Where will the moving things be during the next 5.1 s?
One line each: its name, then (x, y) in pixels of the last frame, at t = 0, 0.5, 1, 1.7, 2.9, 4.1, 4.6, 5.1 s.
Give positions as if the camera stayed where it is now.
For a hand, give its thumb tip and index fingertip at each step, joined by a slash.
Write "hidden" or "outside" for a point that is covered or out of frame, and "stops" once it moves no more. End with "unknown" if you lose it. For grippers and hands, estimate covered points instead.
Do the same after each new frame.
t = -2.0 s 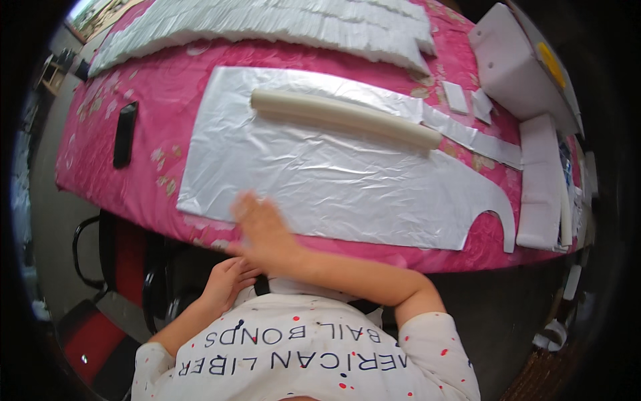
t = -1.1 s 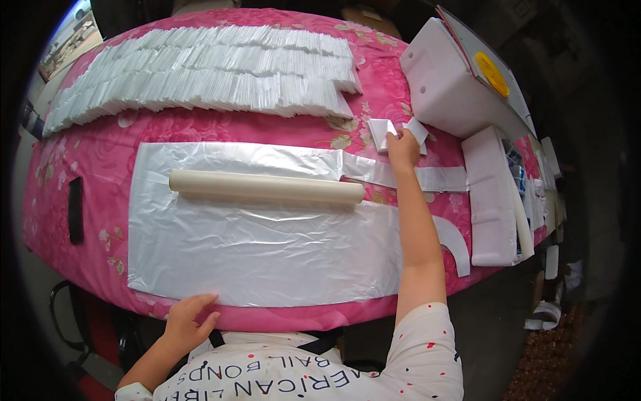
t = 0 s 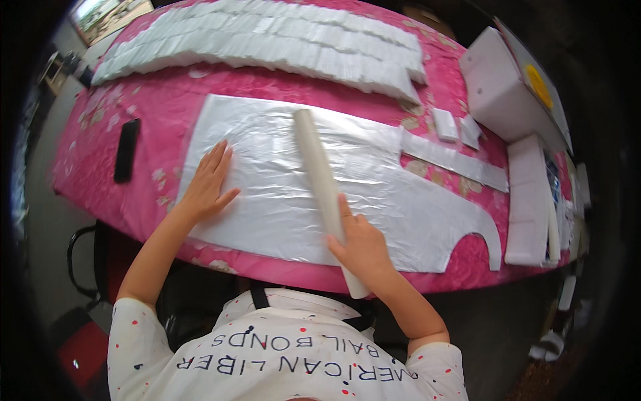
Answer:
cream plastic tube: (329, 200) (329, 201) (401, 201) (387, 225) (382, 231) (374, 232) stops
white plastic apron: (306, 188) (306, 188) (306, 188) (306, 188) (329, 191) (289, 178) stops
left hand: (236, 188)/(228, 147) (227, 162)/(211, 130) (239, 179)/(230, 144) (298, 212)/(304, 168) (394, 241)/(392, 221) (355, 232)/(365, 200) stops
right hand: (332, 238)/(345, 193) (322, 237)/(346, 189) (394, 227)/(419, 189) (375, 256)/(404, 214) (385, 259)/(390, 248) (355, 295)/(367, 298) (409, 142)/(397, 146) (442, 109)/(438, 90)

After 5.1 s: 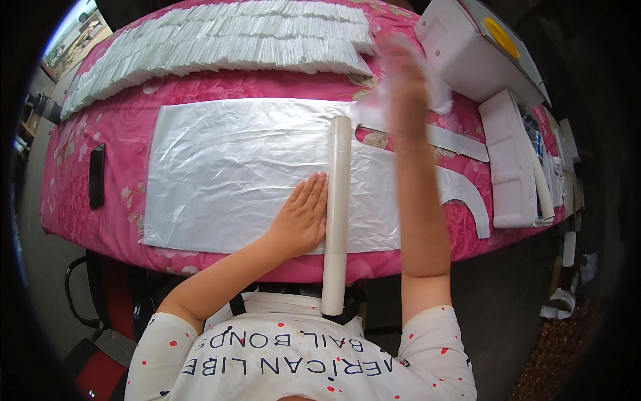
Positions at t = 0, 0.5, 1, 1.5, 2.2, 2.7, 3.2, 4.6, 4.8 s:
cream plastic tube: (338, 213) (338, 213) (336, 214) (269, 204) (172, 185) (175, 198) (206, 189) (230, 256) (227, 264)
white plastic apron: (255, 175) (249, 169) (246, 175) (244, 176) (173, 167) (174, 171) (208, 162) (245, 225) (261, 211)
left hand: (322, 218)/(324, 184) (324, 210)/(325, 178) (321, 119)/(326, 123) (235, 116)/(245, 113) (182, 263)/(148, 238) (166, 290)/(204, 259) (203, 283)/(225, 263) (207, 290)/(231, 299) (212, 299)/(230, 297)
right hand: (384, 70)/(377, 52) (171, 211)/(174, 177) (348, 222)/(345, 193) (225, 244)/(215, 210) (154, 193)/(147, 165) (157, 141)/(163, 132) (193, 112)/(203, 113) (270, 162)/(274, 166) (298, 142)/(301, 145)

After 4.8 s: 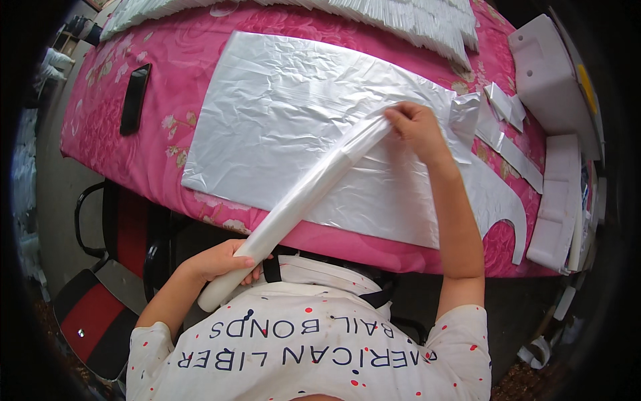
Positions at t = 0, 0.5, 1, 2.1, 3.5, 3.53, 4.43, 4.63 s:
cream plastic tube: (275, 223) (340, 241) (349, 168) (370, 199) (395, 104) stops
white plastic apron: (325, 172) (387, 156) (375, 142) (368, 155) (370, 172) (371, 163) (375, 148) (370, 162)
left hand: (254, 263)/(269, 259) (267, 273)/(278, 245) (338, 247)/(357, 200) (329, 253)/(362, 236) (345, 202)/(357, 163) (349, 194)/(357, 156) (348, 173)/(369, 154) (336, 194)/(361, 179)
right hand: (389, 113)/(389, 116) (451, 98)/(451, 98) (407, 84)/(407, 84) (395, 214)/(396, 189) (380, 193)/(378, 183) (381, 188)/(380, 181) (391, 171)/(380, 147) (383, 183)/(373, 168)

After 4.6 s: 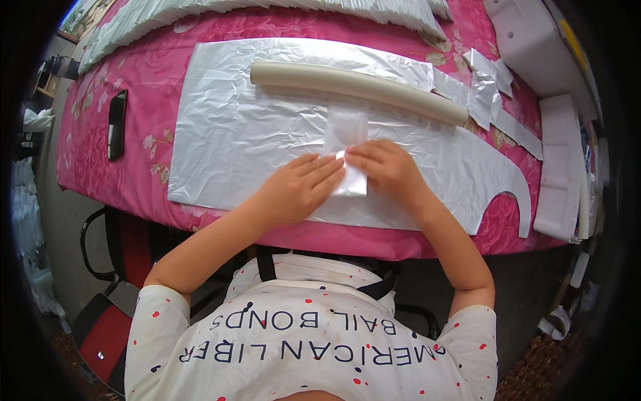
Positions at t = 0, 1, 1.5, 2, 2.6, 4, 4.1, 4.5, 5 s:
white plastic apron: (348, 150) (351, 148) (349, 152) (288, 242) (506, 55) (479, 66) stops
white plastic apron: (301, 135) (301, 135) (301, 135) (301, 135) (301, 135) (346, 148) (345, 150) (341, 154) (339, 154)
left hand: (317, 188)/(340, 169) (363, 177)/(356, 119) (360, 191)/(346, 122) (284, 253)/(298, 220) (300, 224)/(296, 175) (227, 145)/(210, 106) (226, 146)/(210, 106) (224, 145)/(208, 108) (221, 146)/(205, 108)
right hand: (365, 170)/(351, 156) (352, 146)/(363, 163) (381, 182)/(389, 174) (314, 248)/(309, 205) (511, 73)/(514, 68) (461, 107)/(472, 103) (472, 109)/(478, 107) (545, 145)/(544, 141) (536, 130)/(542, 116)

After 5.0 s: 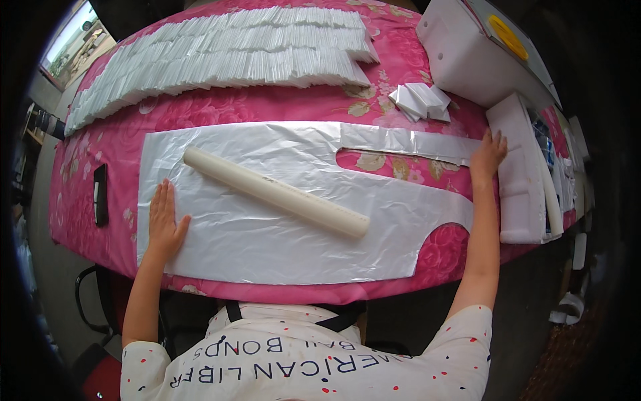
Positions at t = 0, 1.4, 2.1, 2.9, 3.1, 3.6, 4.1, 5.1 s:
cream plastic tube: (275, 192) (275, 192) (275, 192) (275, 192) (275, 192) (275, 192) (275, 192) (299, 223)
white plastic apron: (290, 213) (275, 206) stops
chair with black armrests: hidden (395, 347) (392, 352) (403, 347) (403, 351) (402, 351) (408, 353) (407, 361)
left hand: (186, 216)/(169, 184) (179, 354)/(166, 330) (179, 361)/(170, 339) (183, 346)/(171, 325) (182, 343)/(169, 323) (177, 338)/(166, 320) (177, 335)/(167, 318) (291, 258)/(284, 218)
right hand: (486, 144)/(489, 127) (395, 363)/(410, 340) (403, 366)/(404, 345) (406, 353)/(409, 335) (406, 351)/(408, 334) (395, 352)/(403, 332) unknown

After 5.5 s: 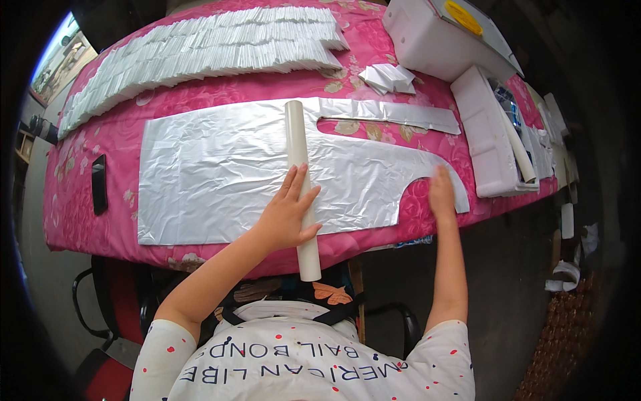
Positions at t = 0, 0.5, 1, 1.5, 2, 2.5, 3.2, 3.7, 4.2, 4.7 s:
cream plastic tube: (301, 188) (307, 188) (301, 189) (305, 188) (307, 185) (307, 185) (307, 185) (307, 185) (294, 187) (190, 191)
white plastic apron: (280, 170) (283, 169) (258, 180) (234, 175) (241, 177) (243, 174) (239, 172) (232, 173) (228, 177) (199, 186)
left hand: (316, 226)/(318, 189) (328, 218)/(329, 182) (184, 194)/(188, 194) (275, 189)/(276, 160) (294, 193)/(292, 162) (295, 195)/(295, 163) (299, 195)/(297, 161) (279, 131)/(282, 123) (257, 112)/(260, 108) (142, 238)/(144, 227)
right hand: (434, 178)/(438, 167) (431, 180)/(434, 177) (311, 259)/(326, 240) (305, 268)/(322, 266) (301, 178)/(320, 193) (406, 96)/(403, 89) (170, 182)/(170, 159) (296, 210)/(290, 186) (282, 224)/(272, 192) (192, 215)/(178, 193)

